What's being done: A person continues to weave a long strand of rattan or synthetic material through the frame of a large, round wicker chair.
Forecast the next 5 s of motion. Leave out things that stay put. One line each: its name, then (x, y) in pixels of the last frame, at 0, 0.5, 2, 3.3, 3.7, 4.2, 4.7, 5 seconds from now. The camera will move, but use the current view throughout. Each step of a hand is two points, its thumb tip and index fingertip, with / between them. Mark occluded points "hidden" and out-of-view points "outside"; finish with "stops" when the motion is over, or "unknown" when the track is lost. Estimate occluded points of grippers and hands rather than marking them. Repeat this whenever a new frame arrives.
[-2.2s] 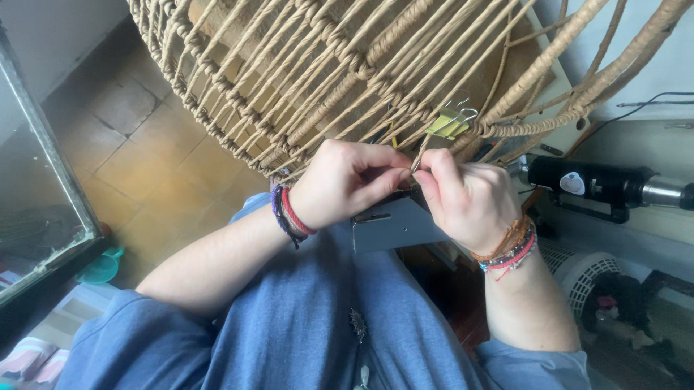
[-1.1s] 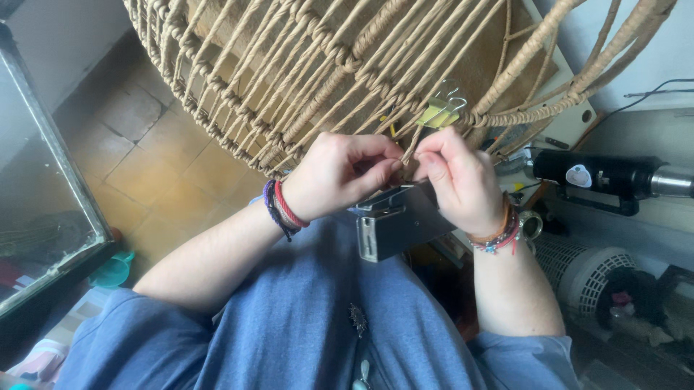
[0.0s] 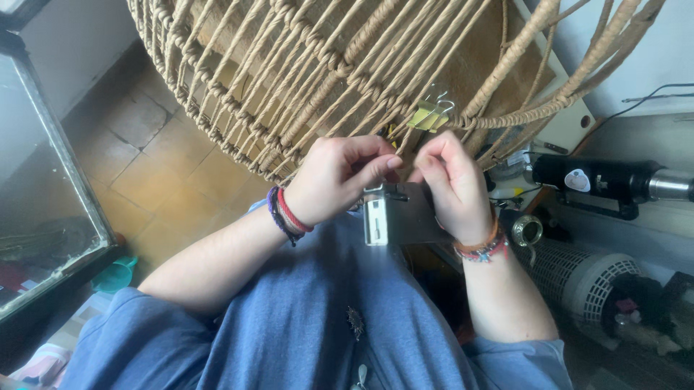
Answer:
grey metal plier stapler: (399, 216) (488, 199) (436, 192) (482, 202) (467, 202) (481, 186) (505, 190) (495, 204)
left hand: (400, 158)/(397, 172) (405, 149)/(407, 173) (387, 167)/(380, 184) (395, 167)/(398, 163) (394, 168)/(397, 160) (399, 167)/(395, 157) (396, 165)/(391, 148) (387, 165)/(402, 153)
right hand: (425, 153)/(418, 162) (496, 268)/(447, 196) (426, 201)/(429, 181) (443, 234)/(424, 192) (434, 231)/(439, 180) (447, 222)/(424, 177) (465, 230)/(441, 181) (463, 243)/(448, 193)

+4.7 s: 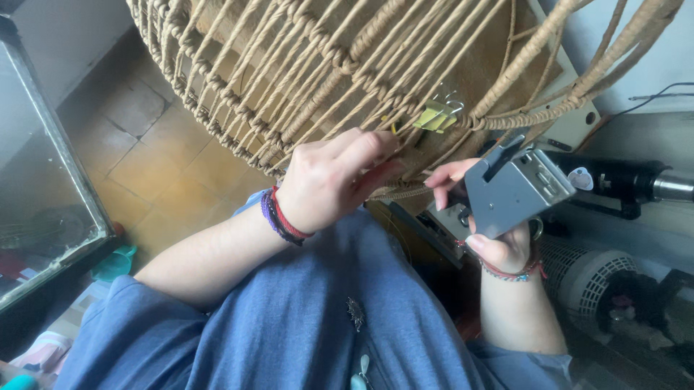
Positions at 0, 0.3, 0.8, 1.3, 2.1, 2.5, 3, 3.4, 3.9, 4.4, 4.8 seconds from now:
grey metal plier stapler: (512, 193) (501, 206) (481, 218) (474, 209) (451, 185) (437, 194) (437, 195) (439, 190) (456, 201) (468, 199) (475, 184)
left hand: (400, 164)/(395, 147) (391, 166)/(406, 152) (394, 161)/(399, 162) (391, 182)/(385, 168) (399, 173)/(400, 184) (399, 164)/(398, 175) (398, 163)/(396, 175) (394, 163)/(394, 178) (397, 161)/(403, 151) (398, 171)/(395, 168) (416, 158)/(409, 152)
right hand: (470, 234)/(446, 182) (467, 246)/(453, 193) (457, 257)/(446, 209) (444, 249)/(421, 182) (451, 207)/(444, 186) (446, 207)/(432, 175) (442, 186)/(436, 176) (436, 204)/(437, 175) (439, 219)/(450, 183) (414, 234)/(399, 195) (423, 229)/(396, 204)

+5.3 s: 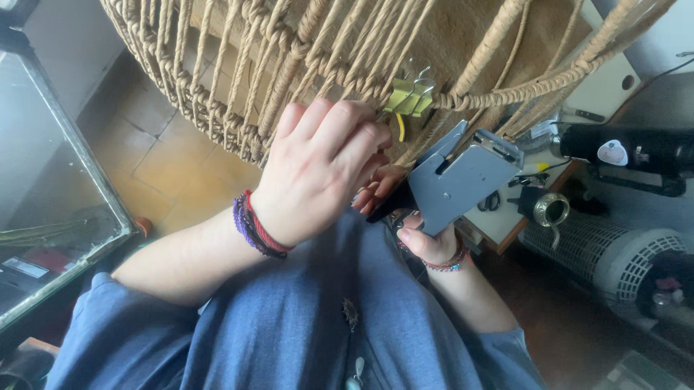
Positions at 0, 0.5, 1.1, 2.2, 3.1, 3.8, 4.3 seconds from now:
grey metal plier stapler: (458, 182) (455, 185) (448, 190) (459, 194) (412, 162) (422, 162) (453, 183)
tan weaving strand: (382, 125) (378, 159) (376, 158) (382, 142) (379, 134) (378, 133) (382, 137)
left hand: (391, 152)/(383, 137) (364, 141)/(389, 129) (365, 145)/(367, 148) (379, 166)/(379, 167) (370, 149)/(372, 165) (370, 150)/(369, 170) (374, 159)/(386, 140)
right hand: (397, 230)/(378, 199) (398, 231)/(375, 200) (393, 224)/(378, 192) (412, 223)/(404, 182) (424, 200)/(423, 162) (427, 200)/(433, 161) (442, 219)/(456, 179)

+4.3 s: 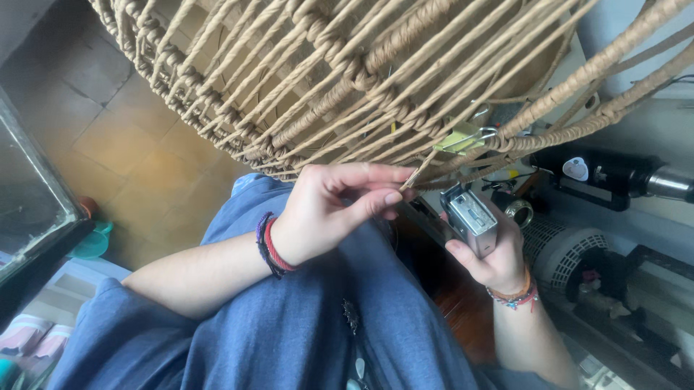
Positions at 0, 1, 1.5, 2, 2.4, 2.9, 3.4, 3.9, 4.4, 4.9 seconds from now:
grey metal plier stapler: (470, 219) (389, 190) (411, 93) stops
yellow and black pliers: (395, 123) (395, 123) (395, 123) (397, 134) (467, 253) (469, 240) (462, 237) (494, 259) (497, 296) (495, 233)
tan weaving strand: (414, 175) (407, 164) (400, 165) (412, 178) (423, 181) (427, 177) (431, 172) (420, 174) stops
left hand: (405, 198)/(417, 178) (409, 177)/(396, 178) (401, 186)/(389, 177) (414, 204)/(408, 186) (423, 204)/(415, 191) (422, 200)/(420, 185) (422, 192)/(429, 177) (417, 201)/(423, 192) (411, 196)/(420, 185) (415, 199)/(416, 204)
right hand: (444, 243)/(459, 204) (393, 204)/(393, 188) (390, 116)/(408, 104) (390, 151)/(409, 131) (460, 265)/(463, 241) (450, 251)/(469, 213) (442, 256)/(450, 219) (473, 224)/(478, 205) (455, 277)/(435, 276) (477, 236)/(465, 189)

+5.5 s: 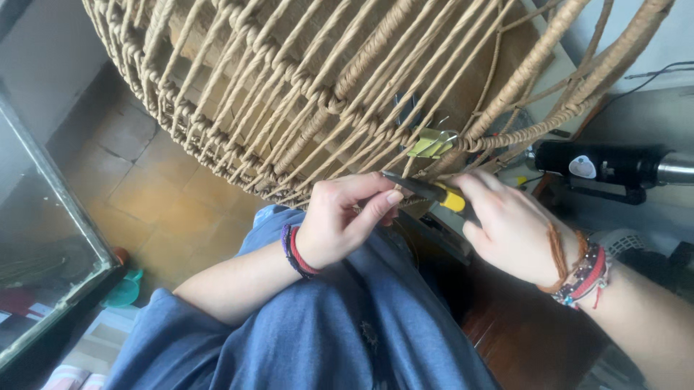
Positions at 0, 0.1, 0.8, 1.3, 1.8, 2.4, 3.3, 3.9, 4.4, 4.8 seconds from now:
grey metal plier stapler: (408, 112) (408, 112) (408, 112) (408, 112) (408, 112) (408, 112) (414, 217) (460, 267) (444, 210) (436, 213)
yellow and black pliers: (445, 197) (441, 190) (429, 189) (434, 197) (448, 222) (380, 140) stops
tan weaving strand: (404, 173) (403, 174) (394, 183) (395, 175) (375, 181) (367, 180) (400, 182) (400, 186) stops
left hand: (397, 193)/(400, 209) (399, 191)/(400, 209) (406, 206)/(405, 204) (410, 205)/(411, 209) (418, 226)/(416, 229) (409, 215)/(412, 196) (404, 209)/(405, 221) (394, 207)/(394, 221) (393, 201)/(394, 218) (392, 203)/(393, 213)
right hand: (469, 213)/(449, 182) (472, 201)/(451, 176) (463, 209)/(443, 177) (463, 215)/(447, 182) (443, 238)/(451, 231) (373, 160)/(396, 135) (419, 232)/(409, 240) (442, 293)/(431, 245) (441, 231)/(445, 182) (436, 241)/(434, 193)

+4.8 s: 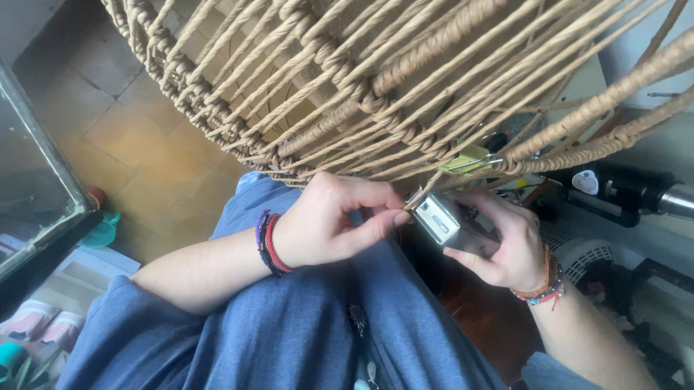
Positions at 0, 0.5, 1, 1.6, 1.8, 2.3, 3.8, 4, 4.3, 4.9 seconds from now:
grey metal plier stapler: (445, 221) (440, 214) (445, 220) (459, 256) (468, 316) (493, 300) (436, 188) stops
tan weaving strand: (421, 195) (421, 185) (416, 194) (402, 190) (402, 190) hidden hidden hidden hidden hidden
left hand: (408, 215)/(404, 224) (407, 208)/(402, 224) (405, 214)/(404, 231) (461, 314)/(497, 297) (474, 321)/(480, 305) (504, 318)/(510, 294) (421, 242)/(418, 242) (386, 219)/(392, 222) (390, 191)/(394, 188) (361, 206)/(361, 198)
right hand: (438, 250)/(446, 199) (434, 224)/(445, 204) (436, 246)/(445, 201) (428, 276)/(444, 242) (458, 322)/(465, 286) (511, 315)/(514, 312) (441, 248)/(450, 246) (425, 256)/(433, 252) (407, 283)/(417, 279) (394, 275)/(399, 270)

